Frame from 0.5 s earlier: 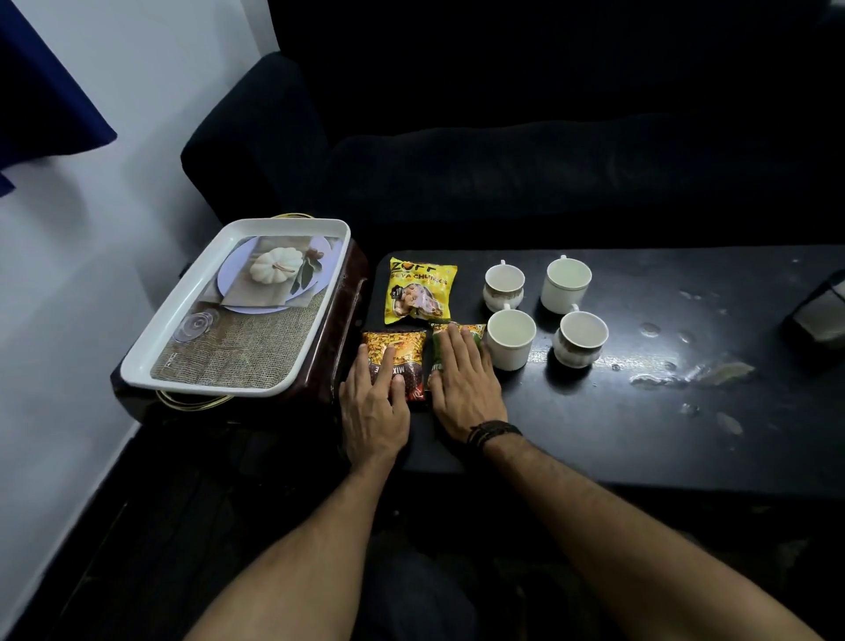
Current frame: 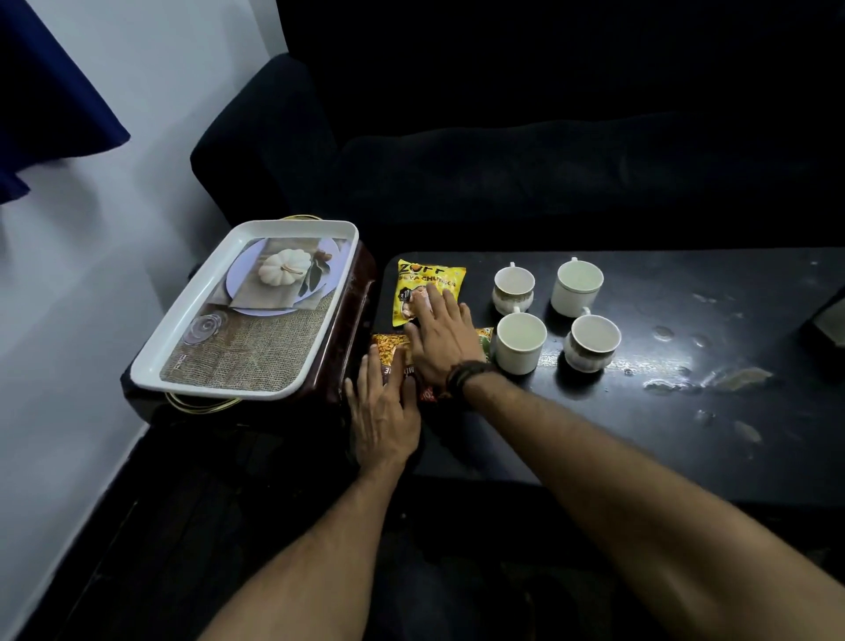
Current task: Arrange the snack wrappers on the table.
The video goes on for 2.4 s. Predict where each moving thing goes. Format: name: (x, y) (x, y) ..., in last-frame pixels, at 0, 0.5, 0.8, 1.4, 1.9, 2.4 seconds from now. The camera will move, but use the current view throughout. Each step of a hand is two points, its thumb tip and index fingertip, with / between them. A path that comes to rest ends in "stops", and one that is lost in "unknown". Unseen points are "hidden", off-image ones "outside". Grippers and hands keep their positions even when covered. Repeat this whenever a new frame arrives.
right hand: (408, 323)/(418, 287) (401, 313)/(412, 302) (431, 335)/(415, 288) (445, 364)/(471, 329) (450, 360)/(471, 322) (443, 373)/(466, 329)

